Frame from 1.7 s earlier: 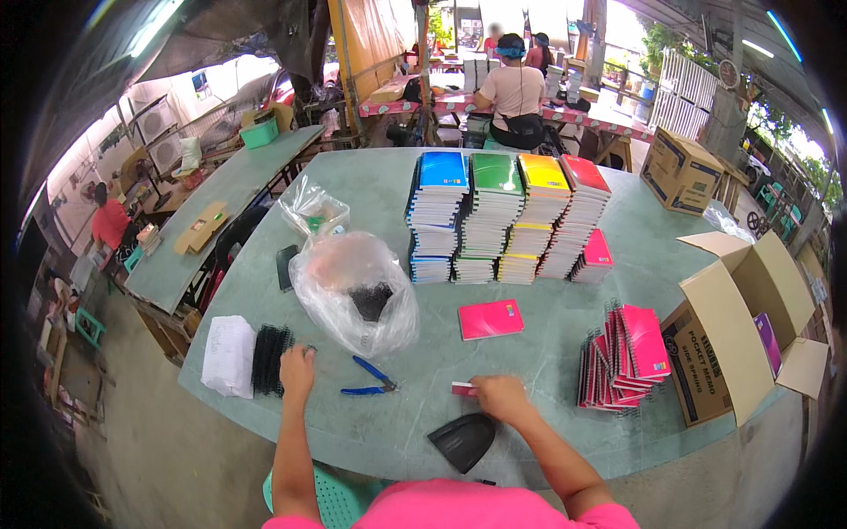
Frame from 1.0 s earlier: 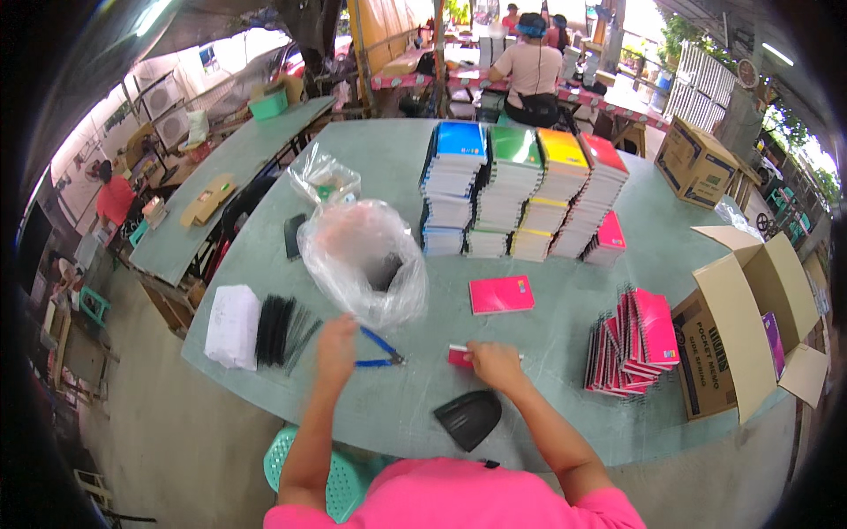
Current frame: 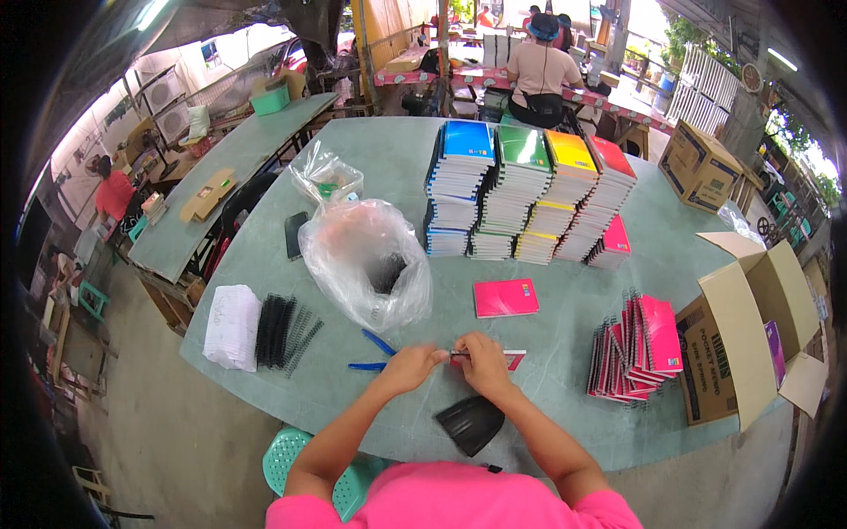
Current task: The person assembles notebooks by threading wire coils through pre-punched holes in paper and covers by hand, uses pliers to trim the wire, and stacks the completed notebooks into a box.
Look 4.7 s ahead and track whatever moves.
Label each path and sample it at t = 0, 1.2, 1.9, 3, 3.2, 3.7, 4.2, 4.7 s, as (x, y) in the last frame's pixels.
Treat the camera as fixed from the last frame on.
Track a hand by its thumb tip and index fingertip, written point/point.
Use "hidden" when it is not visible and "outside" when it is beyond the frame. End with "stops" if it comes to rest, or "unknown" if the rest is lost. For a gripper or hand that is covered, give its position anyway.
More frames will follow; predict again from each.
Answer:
pink spiral notebook: (487, 358) (475, 355) (489, 361) (490, 367) (492, 368) (471, 367) (476, 366) (513, 363)
black rubber pad: (471, 423) (447, 377) (460, 344) (451, 422) stops
black wire coil: (431, 354) (435, 338) (466, 351) (475, 362) (475, 362) (469, 361) (474, 360) (509, 355)
left hand: (440, 366)/(432, 355) (440, 364)/(450, 349) (454, 352)/(457, 330) (476, 372)/(476, 357) (486, 374)/(487, 358) (508, 384)/(511, 371) (507, 382)/(510, 373) (481, 368)/(484, 353)
right hand: (456, 356)/(457, 347) (481, 359)/(477, 351) (493, 369)/(488, 358) (493, 370)/(489, 362) (495, 376)/(491, 368) (500, 382)/(492, 376) (501, 380)/(494, 377) (529, 370)/(529, 359)

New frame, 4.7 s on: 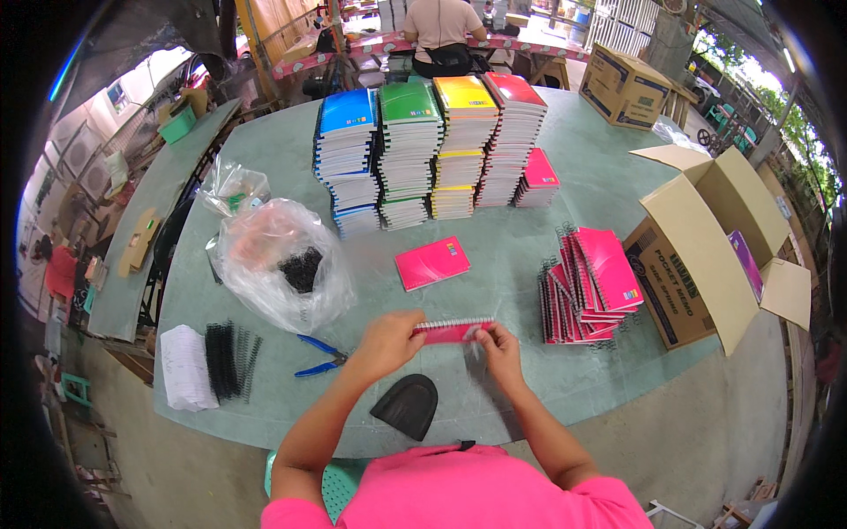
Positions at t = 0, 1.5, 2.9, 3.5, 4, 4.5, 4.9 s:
pink spiral notebook: (451, 332) (614, 268) stops
pink spiral notebook: (431, 263) (438, 334) (422, 336) (422, 335) (424, 333) (423, 330) (416, 333)
black rubber pad: (406, 405) (406, 405) (406, 405) (406, 405) (406, 405) (394, 355) (384, 321)
black wire coil: (447, 323) (591, 269) stops
black wire coil: hidden (250, 335) (368, 365) (361, 351) (358, 339) (353, 319) (383, 327)
left hand: (421, 344)/(420, 327) (281, 318)/(280, 320) (375, 335)/(386, 355) (384, 353)/(380, 347) (389, 344)/(376, 334) (387, 342)/(390, 321) (379, 322)/(377, 299)
right hand: (475, 332)/(474, 320) (439, 338)/(435, 334) (414, 339)/(402, 332) (410, 340)/(404, 333) (398, 335)/(395, 321) (436, 328)/(430, 320) (439, 333)/(431, 326)

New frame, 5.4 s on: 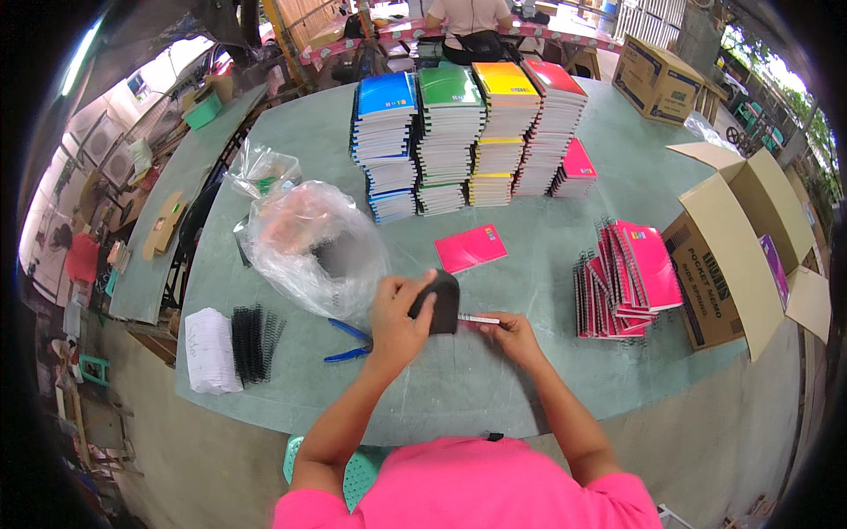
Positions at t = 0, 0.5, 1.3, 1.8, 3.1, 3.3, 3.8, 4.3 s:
pink spiral notebook: (464, 321) (478, 324) (450, 322) (448, 323) (656, 268) stops
pink spiral notebook: (471, 249) (471, 249) (471, 249) (471, 249) (470, 244) (467, 256) (460, 338) (459, 337)
black rubber pad: (438, 303) (455, 316) (451, 403) stops
black wire coil: (450, 315) (457, 317) (448, 314) (444, 316) (641, 262) stops
left hand: (437, 311)/(441, 287) (451, 317)/(453, 299) (477, 329)/(478, 316) (483, 333)/(485, 324) (449, 274)/(450, 266) (448, 291)/(452, 284) (436, 371)/(437, 355) (266, 336)/(263, 336)
right hand: (479, 330)/(474, 322) (481, 328)/(474, 319) (477, 330)/(474, 329) (481, 331)/(477, 329) (583, 329)/(588, 326) (510, 322)/(513, 310) (448, 366)/(445, 347) (446, 360)/(443, 349)

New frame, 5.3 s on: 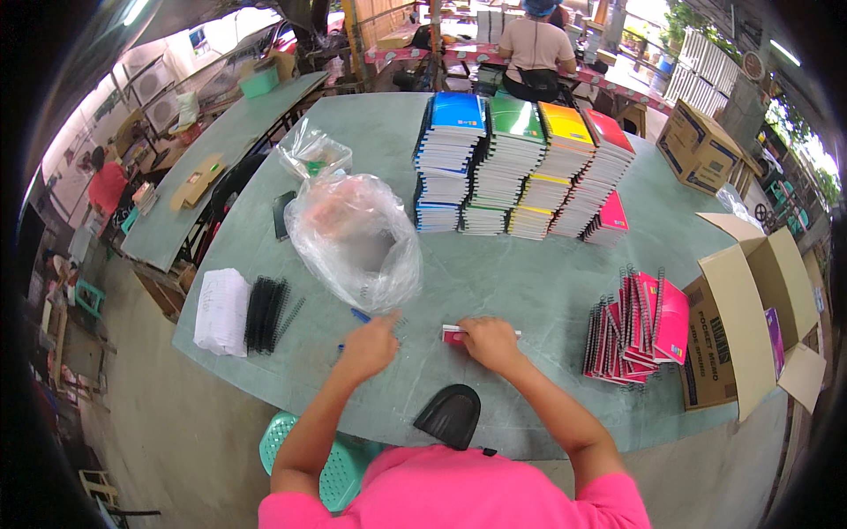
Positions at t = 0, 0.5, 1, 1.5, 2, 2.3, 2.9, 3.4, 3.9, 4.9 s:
pink spiral notebook: (479, 336) (485, 340) (484, 342) (473, 358) (473, 348) (470, 351) (481, 347) (482, 332) (479, 337) (472, 339)
black rubber pad: (450, 415) (450, 415) (450, 415) (450, 415) (450, 415) (450, 415) (450, 415) (450, 415) (450, 415) (444, 320)
black wire coil: (389, 328) (420, 349) (425, 337) (421, 336) (428, 332) (425, 330) (438, 330) (412, 329) (418, 331) (424, 320)
left hand: (390, 338)/(393, 312) (445, 343)/(440, 340) (445, 332)/(437, 330) (432, 343)/(429, 335) (441, 337)/(439, 334) (437, 334)/(435, 333) (453, 334)/(448, 330) (432, 330)/(428, 341) (431, 339)/(427, 328) (442, 323)/(447, 306)
right hand: (460, 336)/(460, 328) (462, 336)/(457, 330) (463, 338)/(454, 331) (458, 345)/(456, 333) (474, 339)/(469, 322) (458, 352)/(463, 327) (473, 340)/(471, 329) (471, 343)/(465, 333) (456, 338)/(458, 330) (488, 339)/(483, 330)

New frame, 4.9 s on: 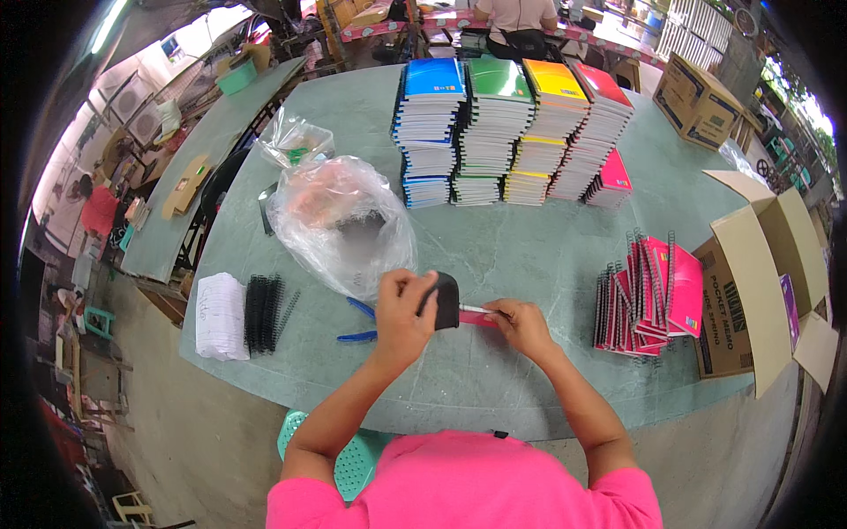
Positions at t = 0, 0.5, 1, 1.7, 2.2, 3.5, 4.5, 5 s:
pink spiral notebook: (474, 317) (492, 322) (499, 323) (509, 327) (496, 330) (481, 325) (723, 290) (723, 290)
black rubber pad: (441, 302) (458, 305) (471, 300) (497, 333) (467, 400) stops
black wire coil: (421, 303) (440, 302) (455, 298) (458, 307) (471, 323) (472, 317) (693, 328) (693, 328)
left hand: (438, 306)/(441, 288) (453, 310)/(458, 292) (471, 313)/(473, 297) (486, 318)/(492, 304) (496, 341)/(495, 326) (502, 334)/(503, 320) (687, 330)/(706, 312) (596, 278)/(590, 283)
right hand: (490, 317)/(484, 308) (503, 329)/(498, 318) (505, 327)/(499, 317) (497, 330)/(491, 316) (499, 331)/(491, 316) (500, 331)/(494, 329) (724, 339)/(698, 324) (704, 270)/(673, 266)

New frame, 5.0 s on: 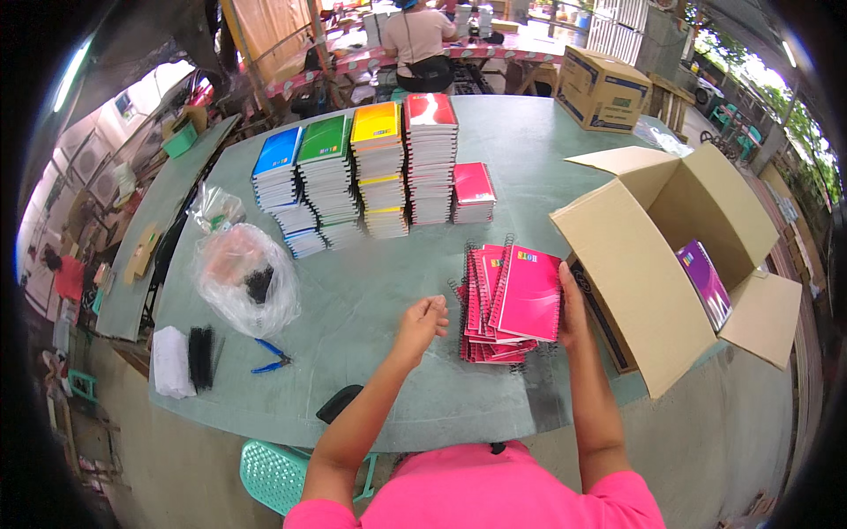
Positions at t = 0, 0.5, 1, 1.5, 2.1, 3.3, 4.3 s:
pink spiral notebook: (528, 292) (542, 296) (560, 405) (514, 486) hidden hidden hidden
stack of pink spiral notebooks: (510, 303) (521, 312) (538, 395) (526, 455) (478, 438) (486, 434) (470, 435)
black wire coil: (500, 283) (526, 282) (555, 383) (503, 447) hidden hidden hidden
left hand: (442, 295)/(448, 300) (496, 280)/(495, 290) (527, 377)/(519, 358) (532, 394)/(550, 403) (509, 383)/(511, 420) (512, 396)/(519, 415) (507, 444)/(520, 421)
right hand: (564, 265)/(535, 267) (557, 298)/(537, 298) (576, 406)/(562, 387) (501, 479)/(564, 463) (432, 450)/(525, 458) (442, 443)/(522, 464) (426, 440)/(509, 469)

